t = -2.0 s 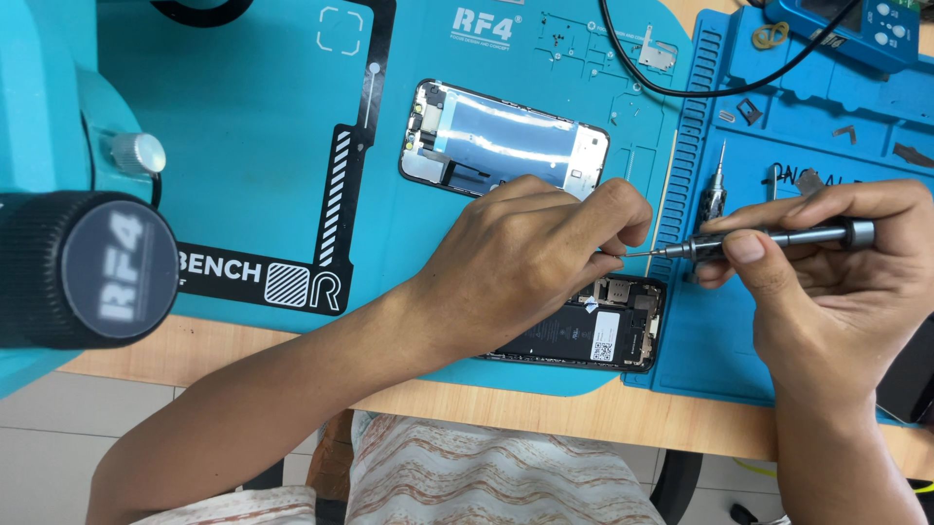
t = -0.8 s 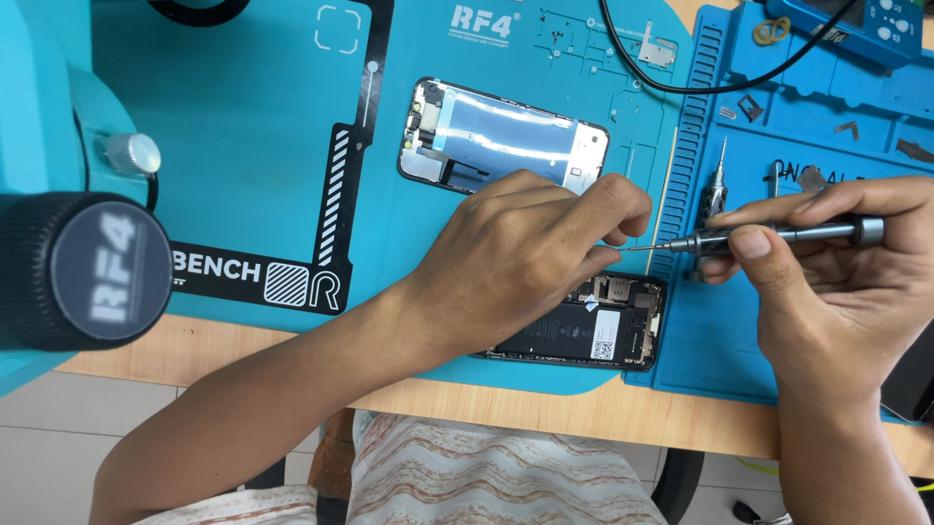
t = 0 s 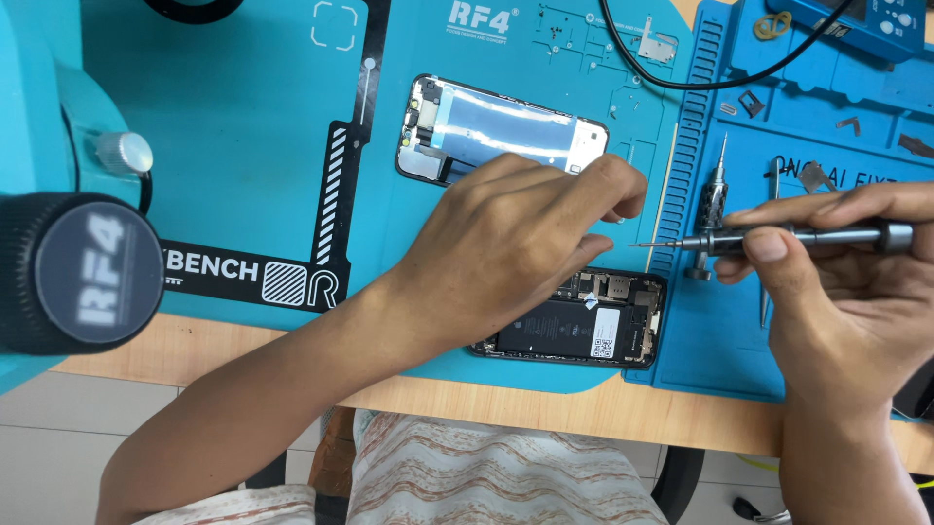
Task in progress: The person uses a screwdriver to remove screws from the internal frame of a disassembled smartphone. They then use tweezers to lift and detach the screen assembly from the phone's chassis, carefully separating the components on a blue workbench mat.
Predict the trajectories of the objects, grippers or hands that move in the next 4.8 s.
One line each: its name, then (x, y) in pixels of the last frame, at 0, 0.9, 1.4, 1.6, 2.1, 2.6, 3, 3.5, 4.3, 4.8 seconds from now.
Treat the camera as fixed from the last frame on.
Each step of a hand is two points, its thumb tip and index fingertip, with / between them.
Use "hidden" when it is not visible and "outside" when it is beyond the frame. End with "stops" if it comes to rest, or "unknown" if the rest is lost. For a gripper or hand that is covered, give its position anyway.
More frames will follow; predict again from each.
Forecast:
precision screwdriver with black grip: (785, 239) (678, 309) (630, 323) (615, 319) (613, 314) (618, 312) (613, 305) (612, 306) (834, 205) (802, 221)
left hand: (598, 233)/(611, 214) (550, 277)/(506, 310) (546, 279)/(505, 313) (536, 277)/(507, 323) (524, 340)/(540, 346) (520, 333)/(564, 325) (521, 329)/(568, 320) (530, 334)/(572, 324) (529, 370)/(572, 304) (524, 364)/(528, 293)
right hand: (758, 225)/(827, 227) (631, 308)/(671, 294) (611, 346)/(629, 314) (625, 369)/(617, 315) (613, 357)/(614, 302) (617, 348)/(612, 294) (613, 344)/(619, 298) (622, 349)/(612, 303) (815, 213)/(856, 195) (559, 381)/(604, 299)

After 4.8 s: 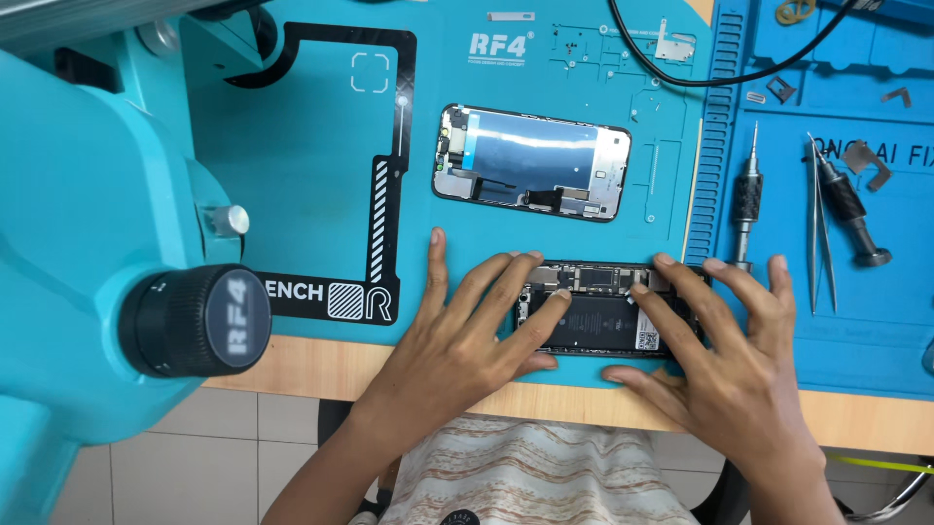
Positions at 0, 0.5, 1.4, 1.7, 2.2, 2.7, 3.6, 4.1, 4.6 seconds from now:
left hand: (563, 361)/(560, 296) (571, 352)/(574, 286) (568, 344)/(553, 301) (563, 363)/(555, 286) (499, 221)/(516, 106) (473, 167)/(490, 103) (471, 185)/(500, 104) (468, 191)/(482, 115) (453, 190)/(472, 116)
right hand: (598, 375)/(637, 295) (599, 360)/(635, 295) (545, 369)/(585, 285) (584, 377)/(619, 296) (800, 338)/(834, 345) (778, 328)/(802, 327) (779, 332)/(795, 328) (768, 325)/(781, 325) (748, 319)/(766, 318)

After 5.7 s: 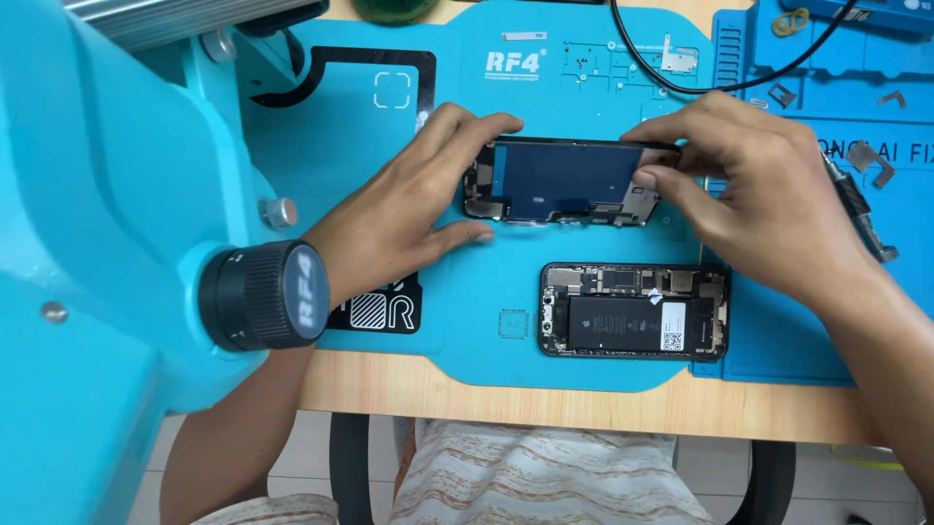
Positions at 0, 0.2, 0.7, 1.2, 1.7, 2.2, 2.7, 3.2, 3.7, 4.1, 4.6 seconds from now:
phone screen assembly: (569, 181) (632, 199) (663, 281) (661, 282) (668, 288) stops
left hand: (496, 232)/(523, 129) (552, 238)/(576, 149) (603, 288)/(628, 250) (596, 287)/(618, 257) (581, 284)/(620, 259) (555, 276)/(612, 264) (554, 276)/(606, 272) (561, 273)/(604, 273) (569, 273)/(601, 274) (580, 275)/(597, 281) (584, 273)/(601, 278)
right hand: (648, 175)/(635, 136) (731, 206)/(729, 169) (759, 283)/(769, 270) (757, 289)/(772, 278) (759, 291)/(771, 286) (696, 389)/(722, 358) (610, 353)/(631, 319) (608, 348)/(627, 315) (602, 349)/(624, 312) (584, 350)/(620, 314) (598, 361)/(625, 321)

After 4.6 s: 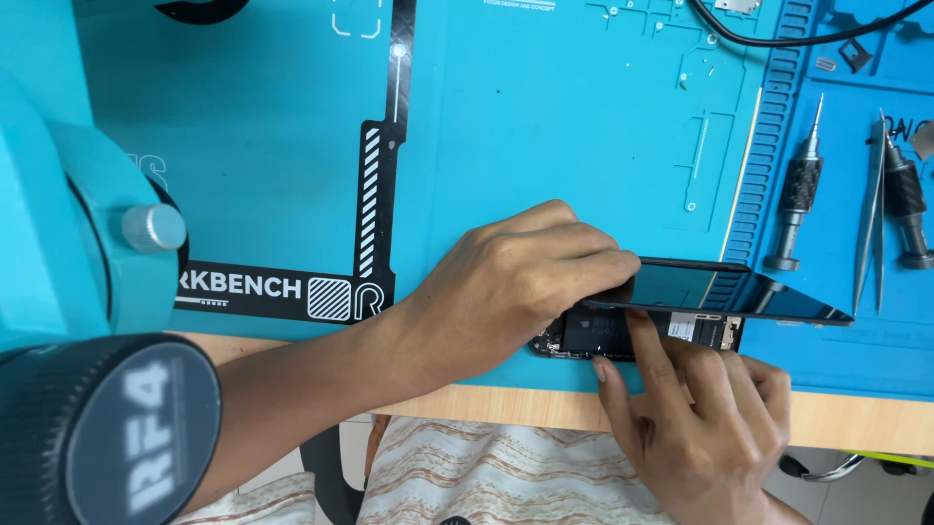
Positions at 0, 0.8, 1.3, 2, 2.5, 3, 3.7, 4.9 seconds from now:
left hand: (598, 270)/(619, 280) (594, 265)/(614, 284) (596, 265)/(615, 285) (598, 270)/(622, 278) (591, 269)/(616, 283) (590, 256)/(621, 277) (580, 255)/(619, 278) (603, 258)/(621, 279)
right hand: (599, 364)/(633, 320) (602, 338)/(633, 307) (635, 349)/(646, 314) (613, 345)/(634, 311) (610, 349)/(635, 308) (655, 341)/(675, 314) (650, 330)/(669, 309) (637, 342)/(676, 315)

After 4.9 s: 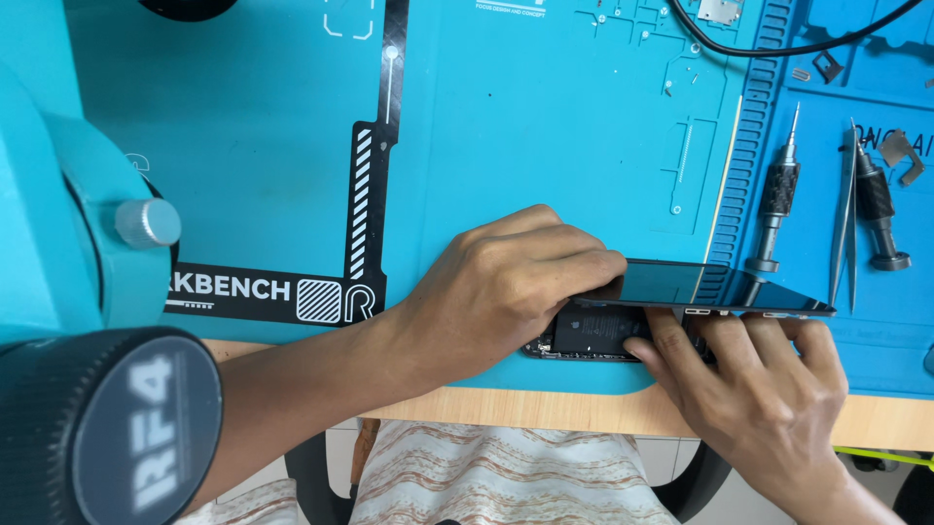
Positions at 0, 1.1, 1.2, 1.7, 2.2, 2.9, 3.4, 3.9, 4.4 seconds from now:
left hand: (591, 259)/(609, 279) (591, 256)/(603, 281) (590, 257)/(605, 281) (581, 261)/(605, 275) (582, 267)/(611, 269) (586, 266)/(609, 271) (579, 262)/(611, 262) (595, 263)/(614, 261) (606, 272)/(620, 258)
right hand: (623, 342)/(661, 316) (618, 348)/(658, 310) (622, 346)/(655, 308) (622, 363)/(654, 304) (643, 350)/(648, 298) (629, 345)/(645, 291) (610, 352)/(642, 293) (611, 354)/(642, 294) (780, 280)/(832, 257)

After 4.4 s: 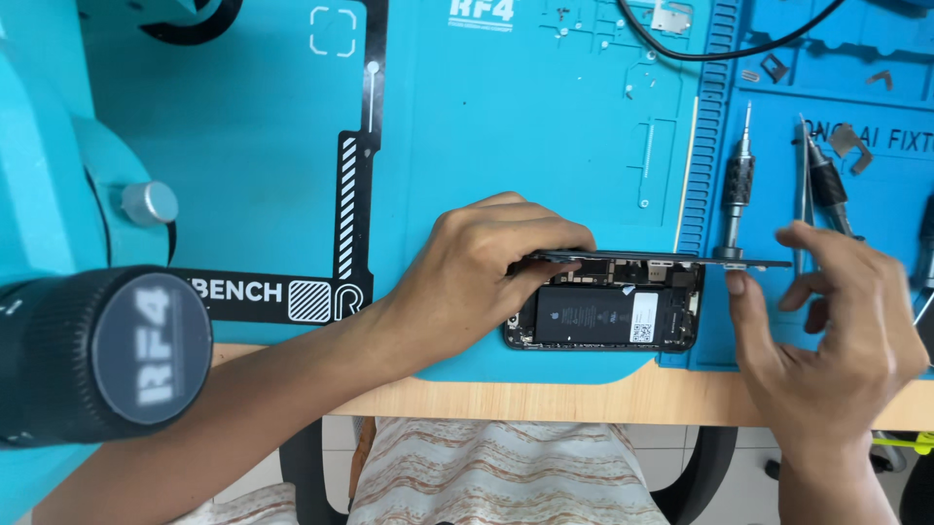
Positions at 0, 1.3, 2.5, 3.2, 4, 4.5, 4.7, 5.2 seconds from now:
phone screen assembly: (651, 260) (641, 217) (634, 203) (644, 223) (655, 224) (655, 220) (656, 220) (647, 226)
left hand: (577, 265)/(588, 251) (542, 235)/(595, 176) (539, 232)/(572, 149) (544, 249)/(587, 190) (553, 249)/(583, 191) (565, 238)/(579, 191) stops
right hand: (744, 269)/(787, 244) (730, 238)/(750, 219) (727, 238)/(751, 196) (596, 336)/(597, 290) (810, 274)/(858, 227) (904, 123)/(917, 83) (860, 158)/(856, 146) (742, 245)/(760, 235)

